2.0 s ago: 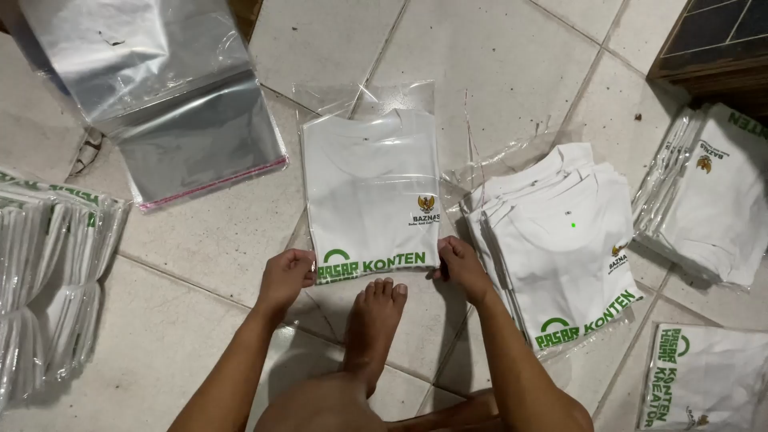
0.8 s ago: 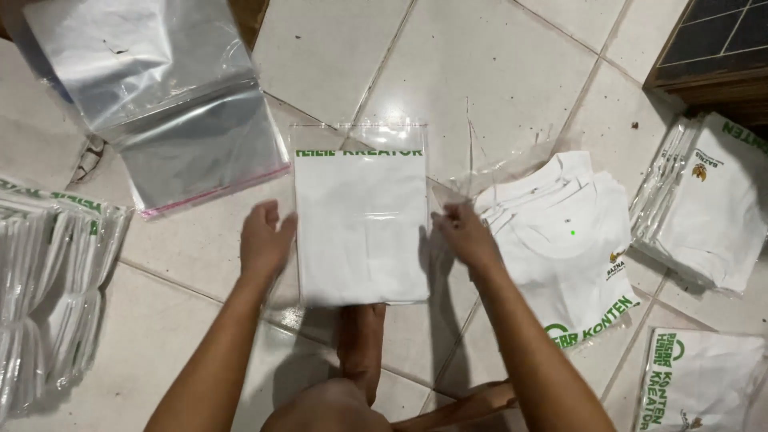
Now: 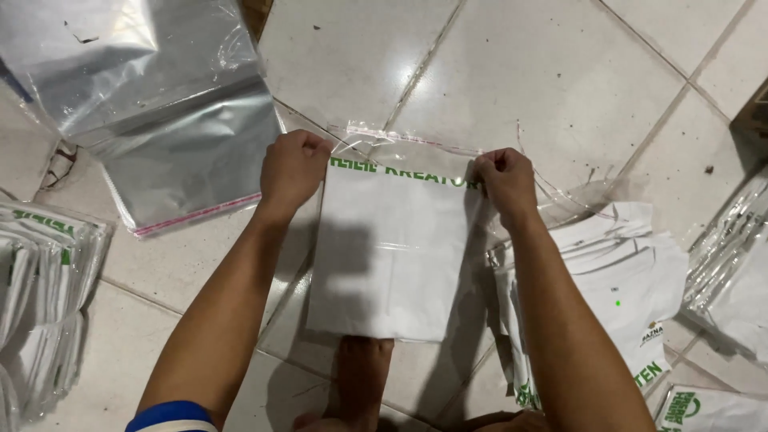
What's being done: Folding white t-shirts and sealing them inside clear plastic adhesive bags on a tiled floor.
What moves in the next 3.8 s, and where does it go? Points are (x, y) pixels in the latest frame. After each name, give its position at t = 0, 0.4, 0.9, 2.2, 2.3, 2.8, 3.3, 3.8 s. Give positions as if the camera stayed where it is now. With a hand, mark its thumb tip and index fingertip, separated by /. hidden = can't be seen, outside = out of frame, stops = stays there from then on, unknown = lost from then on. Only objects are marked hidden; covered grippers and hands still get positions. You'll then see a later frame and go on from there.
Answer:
bagged white t-shirt with green print: (394, 247) (383, 233) (388, 229) (390, 230) (389, 236) (387, 231) (390, 229) (392, 227)
thin pink adhesive backing strip: (414, 140) (381, 125) (414, 129) hidden hidden hidden (632, 111) (632, 111)
left hand: (326, 144)/(321, 147) (326, 135)/(327, 133) (324, 131)/(332, 133) (322, 130)/(325, 126) stops
right hand: (480, 161)/(480, 164) (448, 119)/(446, 110) (333, 126)/(340, 127) (765, 158)/(750, 133) unknown

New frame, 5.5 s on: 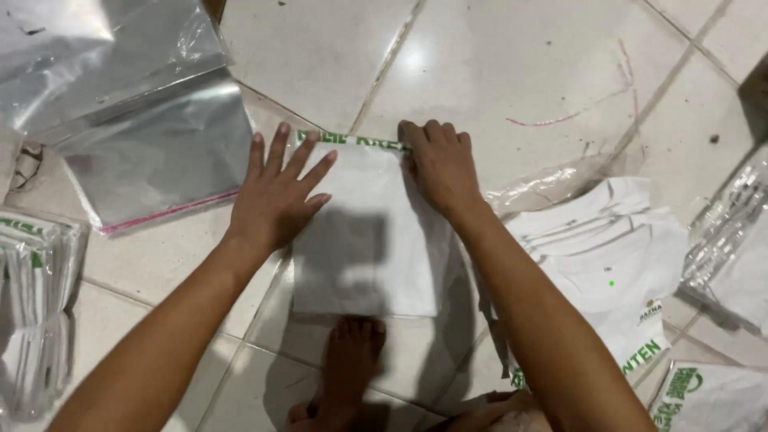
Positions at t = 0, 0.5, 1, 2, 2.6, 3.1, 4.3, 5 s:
bagged white t-shirt with green print: (366, 226) outside outside hidden hidden hidden hidden hidden
folded white t-shirt with green sticker: (602, 312) (602, 312) (602, 312) (592, 311) (611, 331) (644, 358) (610, 343) (595, 354)
left hand: (330, 198)/(329, 155) (271, 299)/(252, 269) (426, 346)/(432, 305) (346, 293)/(348, 268) (520, 351)/(560, 344) (578, 332)/(585, 331) (579, 341)/(601, 308) (186, 202)/(179, 203)
right hand: (408, 161)/(400, 141) outside outside (566, 390)/(570, 392) (582, 403)/(572, 423) outside (645, 346)/(653, 325) (682, 369)/(679, 364)

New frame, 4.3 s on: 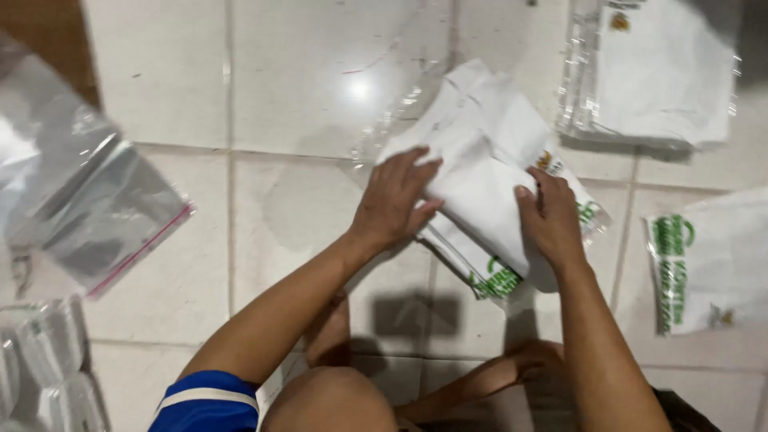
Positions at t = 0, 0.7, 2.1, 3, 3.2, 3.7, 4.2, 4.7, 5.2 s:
folded white t-shirt with green sticker: (482, 198) (482, 216) (482, 216) (495, 212) (497, 224) (423, 300) (393, 323) (404, 328) (397, 331)
clear plastic adhesive bag: hidden (81, 224) (229, 202) (282, 187) (274, 185) (263, 195) (268, 209) (269, 206) (268, 199)
thin pink adhesive backing strip: hidden hidden hidden (356, 246) (342, 258) (310, 253) (318, 273) (319, 263) (317, 255)
left hand: (436, 203)/(434, 165) (117, 237)/(115, 241) (238, 248)/(233, 247) (326, 281)/(317, 264) (314, 270)/(305, 274) (284, 280)/(289, 274) (286, 289)/(283, 289) (284, 278)/(294, 272) (291, 279)/(294, 281)
right hand: (522, 189)/(535, 172) (555, 191)/(563, 191) (292, 241)/(292, 250) (503, 205)/(520, 193) (498, 214)/(506, 194) (418, 302)/(423, 270) (391, 326)/(393, 306) (403, 330)/(403, 315) (397, 329)/(400, 311)

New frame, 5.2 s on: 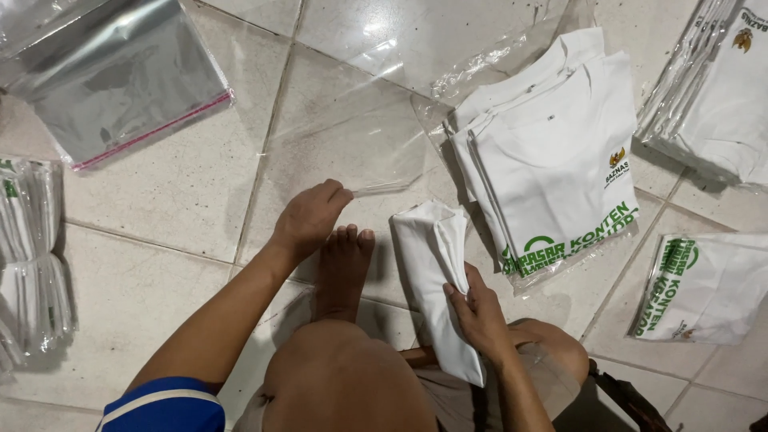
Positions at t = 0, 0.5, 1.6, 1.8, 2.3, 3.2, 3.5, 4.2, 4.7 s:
folded white t-shirt with green sticker: (438, 286) (422, 281) (384, 249) (373, 251) (354, 222) (366, 139) (366, 140) (327, 147) (332, 133)
clear plastic adhesive bag: (336, 110) (351, 119) (344, 134) (341, 143) (345, 155) (331, 134) (342, 133) (316, 134) (317, 110)
thin pink adhesive backing strip: (372, 188) (374, 189) (379, 210) (362, 203) (361, 212) (359, 227) (372, 223) hidden hidden
left hand: (339, 207)/(340, 209) (343, 202)/(345, 190) (339, 253)/(325, 214) (306, 193)/(261, 192) (360, 225)/(318, 199) (294, 201)/(314, 203) (320, 217)/(281, 192) (328, 248)/(325, 246) (331, 227)/(331, 234)
right hand: (449, 285)/(448, 267) (434, 284)/(436, 259) (404, 238)/(401, 216) (381, 238)/(375, 212) (371, 235)/(370, 217) (424, 196)/(415, 200) (420, 199)/(442, 204) (309, 282)/(296, 223) (296, 159)/(293, 126)

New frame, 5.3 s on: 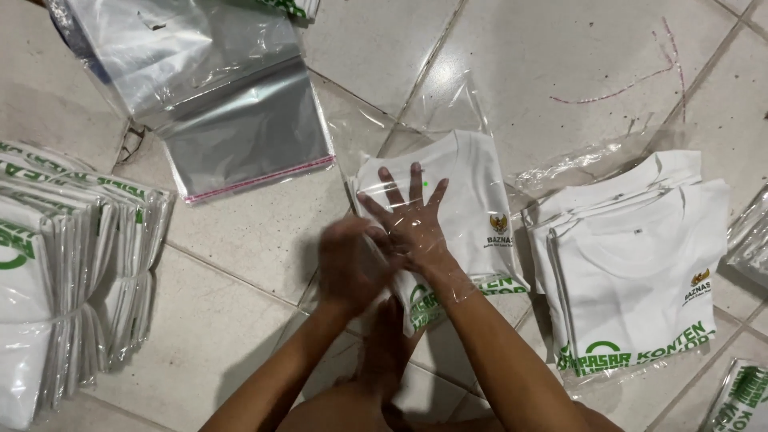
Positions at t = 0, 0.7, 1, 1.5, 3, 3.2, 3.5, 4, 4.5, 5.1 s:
folded white t-shirt with green sticker: (444, 226) (436, 236) (428, 233) (411, 229) (430, 197) (461, 185) (476, 276) (410, 263) (411, 242) (415, 223)
clear plastic adhesive bag: (426, 204) (429, 215) (424, 214) (413, 210) (432, 188) (462, 177) (477, 273) (412, 251) (411, 232) (414, 213)
thin pink adhesive backing strip: hidden hidden hidden hidden hidden hidden hidden (426, 154) (424, 138) (443, 125)
left hand: (399, 265)/(364, 227) (360, 187)/(354, 183) (377, 245)/(371, 250) (353, 260)/(345, 266) (353, 247)/(357, 255) (347, 159)/(345, 175) (296, 241)/(292, 260) (347, 222)/(334, 213) (352, 147)/(346, 147) (357, 131)/(363, 133)
right hand: (368, 229)/(359, 194) (408, 355)/(405, 340) (492, 249)/(516, 228) (471, 272)/(477, 281) (513, 264)/(502, 278) (601, 205)/(586, 221) (697, 353)/(684, 385) (501, 252)/(508, 240) (495, 170)/(504, 172) (386, 131)/(385, 130)

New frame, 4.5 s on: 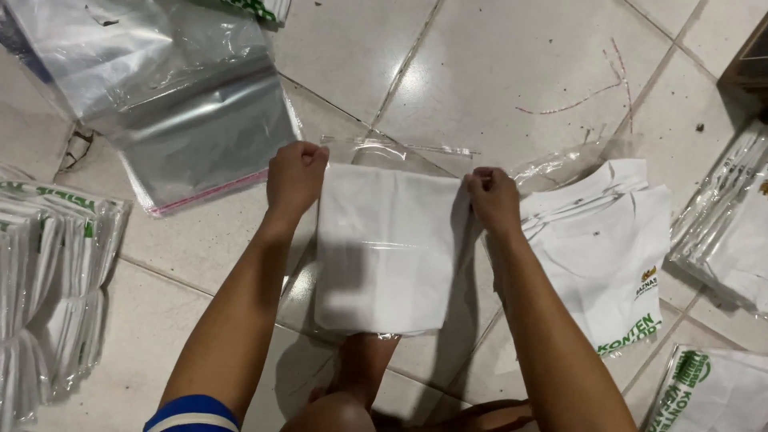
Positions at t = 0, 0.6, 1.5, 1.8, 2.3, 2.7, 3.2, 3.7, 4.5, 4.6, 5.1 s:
folded white t-shirt with green sticker: (388, 250) (392, 231) (392, 229) (393, 239) (393, 241) (396, 234) (393, 240) (389, 248) outside outside hidden
clear plastic adhesive bag: (388, 239) (392, 221) (392, 219) (394, 230) (394, 231) (396, 228) (393, 238) (389, 245) outside outside hidden
thin pink adhesive backing strip: (400, 146) (418, 137) (651, 72) (669, 83) stops
left hand: (327, 154)/(320, 154) (333, 139)/(338, 140) (328, 132)/(335, 143) (332, 142)/(333, 137) (334, 136)/(334, 133) (324, 157)/(335, 137) (319, 175)/(327, 173) (318, 206)/(311, 166) (463, 313)/(472, 287) (460, 313)/(470, 287) (296, 222)/(288, 215)
right hand: (468, 177)/(475, 179) (362, 139)/(361, 138) (637, 83)/(639, 75) unknown

